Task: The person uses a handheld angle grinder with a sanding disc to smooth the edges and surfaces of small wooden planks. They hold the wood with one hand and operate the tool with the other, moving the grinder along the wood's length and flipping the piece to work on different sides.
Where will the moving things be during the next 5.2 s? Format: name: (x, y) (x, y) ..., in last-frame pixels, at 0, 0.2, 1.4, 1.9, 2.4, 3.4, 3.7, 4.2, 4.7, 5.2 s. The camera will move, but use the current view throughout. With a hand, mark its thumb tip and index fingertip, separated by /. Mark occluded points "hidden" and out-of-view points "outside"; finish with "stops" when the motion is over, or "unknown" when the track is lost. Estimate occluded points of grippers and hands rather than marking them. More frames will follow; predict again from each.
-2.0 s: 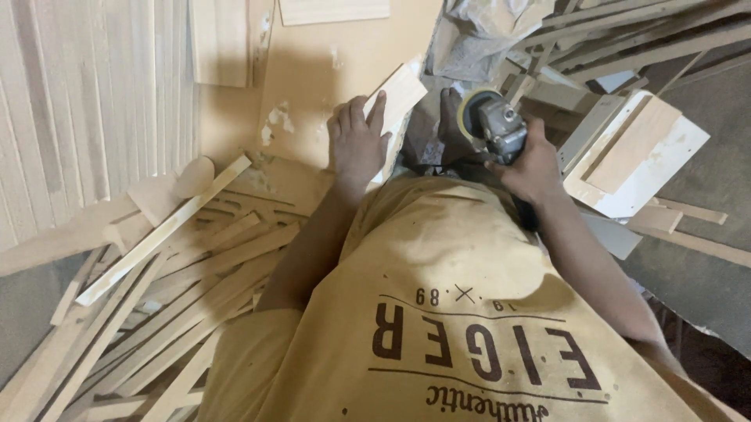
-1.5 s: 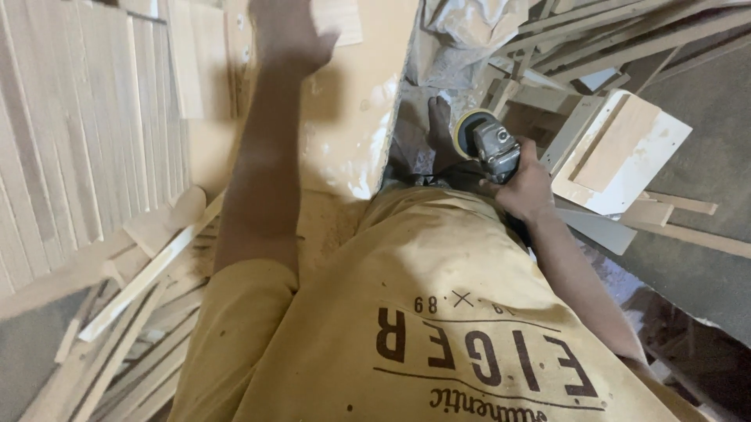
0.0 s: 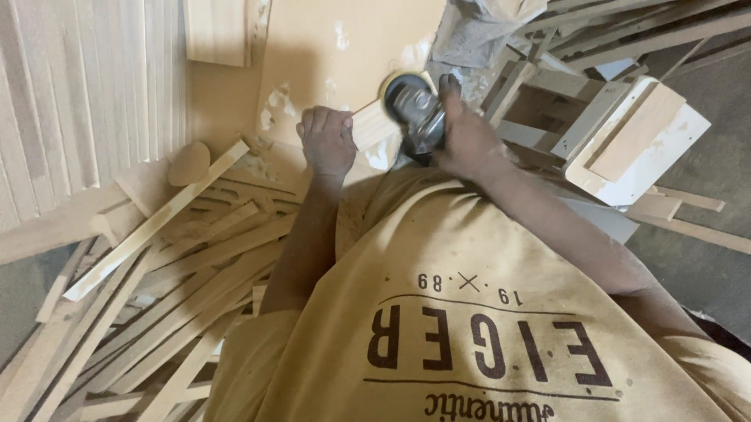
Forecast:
angle grinder with yellow sanding disc: (418, 113) (433, 104) (510, 125) (518, 118) (422, 128) (459, 100) (502, 134) (546, 111) (586, 73) (601, 53)
small narrow wooden plank: (387, 115) (389, 112) (393, 99) (380, 90) (396, 98) (394, 100) (395, 100) outside outside outside
left hand: (346, 117)/(348, 118) (349, 116)/(348, 117) (414, 107)/(391, 65) (361, 102)/(365, 110) (351, 105)/(349, 105) (353, 106)/(352, 108) (400, 123)/(392, 85) outside outside outside
right hand: (433, 151)/(443, 89) (442, 147)/(456, 97) (499, 165)/(534, 120) (504, 155)/(542, 108) (446, 167)/(440, 111) (462, 144)/(482, 89) (497, 171)/(522, 120) (538, 146)/(567, 101) (582, 114)/(607, 59) (593, 95)/(619, 43)

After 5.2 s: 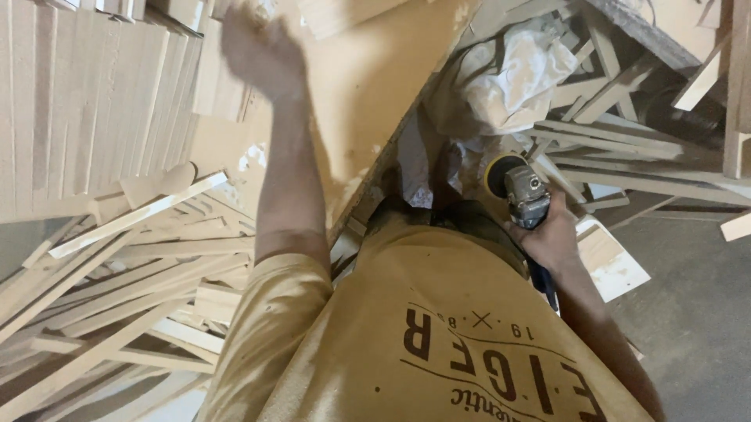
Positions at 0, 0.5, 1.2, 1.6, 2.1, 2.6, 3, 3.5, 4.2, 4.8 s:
angle grinder with yellow sanding disc: (524, 193) (495, 208) (452, 237) (452, 251) (445, 250) (355, 209) (338, 204) (313, 210) (329, 205) (319, 208)
wider grooved wooden plank: (221, 77) (241, 59) (335, 160) (337, 175) (341, 167) (348, 169) (353, 173) stops
left hand: (281, 24)/(254, 22) (244, 74)/(225, 63) (330, 152)/(342, 138) (341, 171)/(366, 164) (318, 186)/(312, 169) (329, 185)/(324, 170) (329, 187)/(324, 173) (323, 185)/(316, 186) (322, 187)/(322, 180) (326, 190)/(316, 183)
right hand: (508, 227)/(543, 190) (477, 237)/(515, 205) (433, 265)/(473, 236) (431, 277)/(471, 251) (424, 274)/(464, 248) (355, 245)/(370, 200) (337, 240)/(355, 195) (339, 259)/(333, 201) (354, 253)/(347, 201) (347, 258)/(342, 196)

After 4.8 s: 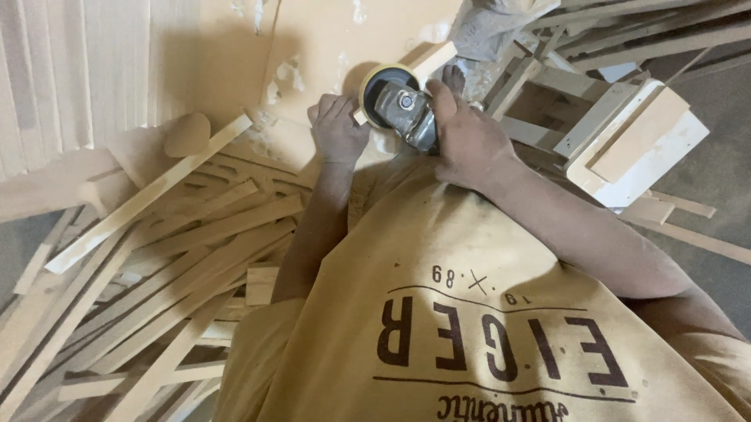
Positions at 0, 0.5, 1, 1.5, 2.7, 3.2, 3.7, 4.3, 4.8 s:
angle grinder with yellow sanding disc: (405, 111) (453, 82) (503, 87) (572, 114) (506, 94) (512, 70) (522, 60) (520, 57) (516, 111)
wider grooved wooden plank: (405, 84) (400, 87) (400, 82) (375, 48) (443, 10) (441, 10) (439, 8) (444, 5) outside
left hand: (377, 110)/(362, 104) (374, 108)/(365, 96) (376, 107)/(364, 96) (385, 83)/(347, 24) outside outside outside outside (470, 10)/outside
right hand: (452, 165)/(436, 85) (463, 135)/(481, 62) (496, 134)/(529, 66) (545, 148)/(594, 106) (497, 103)/(501, 73) (502, 88)/(502, 68) (510, 85)/(509, 59) (506, 71)/(514, 43) (504, 124)/(509, 98)

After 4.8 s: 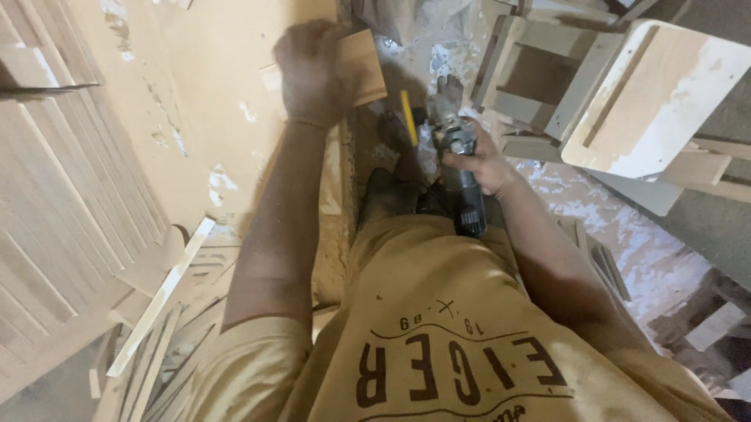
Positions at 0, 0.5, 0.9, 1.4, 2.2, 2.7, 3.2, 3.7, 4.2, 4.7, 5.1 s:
angle grinder with yellow sanding disc: (454, 138) (505, 137) (486, 144) (439, 120) (419, 87) (425, 107) (420, 91) (456, 120) (545, 126) (551, 139) (542, 145)
wider grooved wooden plank: (326, 75) (320, 76) (309, 89) (310, 67) (309, 72) (312, 75) (312, 77) (315, 69) (319, 73) (306, 131) (314, 141)
left hand: (355, 74)/(348, 33) (288, 58)/(286, 49) (295, 79)/(265, 72) (315, 27)/(312, 38) (318, 34)/(313, 39) (321, 36)/(316, 40) (324, 35)/(317, 41) (333, 52)/(301, 22) (339, 105)/(289, 72) (308, 149)/(303, 159) (310, 163)/(316, 113)
right hand: (442, 159)/(447, 124) (491, 163)/(491, 133) (471, 164)/(469, 135) (431, 139)/(433, 108) (409, 109)/(415, 84) (414, 133)/(417, 96) (411, 114)/(412, 86) (444, 147)/(450, 109) (523, 148)/(532, 126) (519, 158)/(537, 140) (503, 167)/(529, 142)

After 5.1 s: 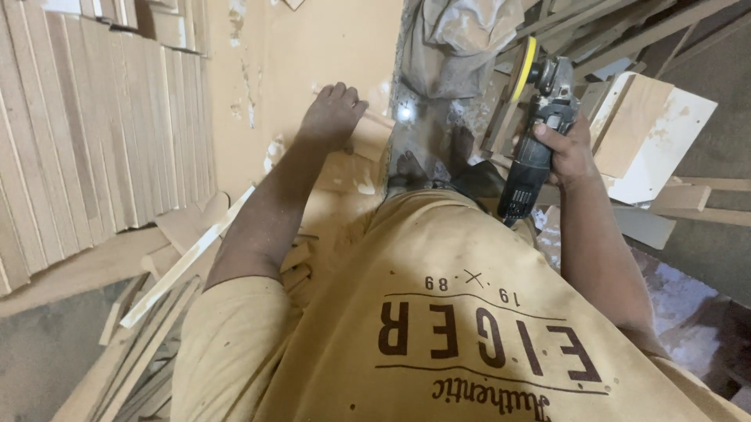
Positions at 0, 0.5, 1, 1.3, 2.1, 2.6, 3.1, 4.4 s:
angle grinder with yellow sanding disc: (554, 104) (559, 108) (469, 110) (450, 106) (447, 73) (463, 135) (476, 74) (516, 131)
wider grooved wooden plank: (354, 131) (343, 146) (365, 125) (358, 126) (377, 113) (308, 73) (337, 78) (345, 149)
left hand: (347, 150)/(361, 108) (338, 155)/(341, 131) (361, 131)/(351, 121) (355, 131)/(347, 119) (362, 122)/(360, 110) (302, 97)/(288, 78) (335, 114)/(325, 105) (321, 163)/(323, 151)
right hand: (524, 119)/(543, 108) (529, 115)/(551, 106) (463, 163)/(486, 91) (451, 158)/(469, 85) (437, 136)/(467, 50) (468, 181)/(481, 114) (450, 128)/(496, 57) (497, 172)/(534, 119)

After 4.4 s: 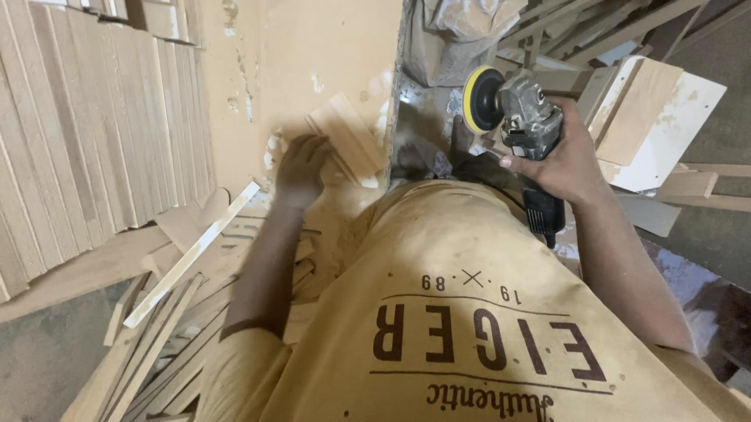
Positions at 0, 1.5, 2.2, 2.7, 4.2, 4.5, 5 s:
angle grinder with yellow sanding disc: (524, 117) (470, 106) (463, 102) (505, 108) (475, 100) (511, 96) (536, 87)
wider grooved wooden plank: (346, 140) (368, 121) (348, 81) (320, 58) (332, 40) (333, 32) (329, 26)
left hand: (322, 154)/(325, 142) (352, 125)/(341, 106) (338, 101)/(324, 96) (305, 83)/(277, 65) (326, 72)/(345, 72) (326, 62)/(347, 62) (334, 63)/(299, 70)
right hand: (505, 160)/(543, 104) (472, 158)/(491, 85) (455, 159)/(479, 80) (487, 160)/(523, 91) (455, 165)/(493, 83) (486, 160)/(530, 73) (524, 153)/(565, 55)

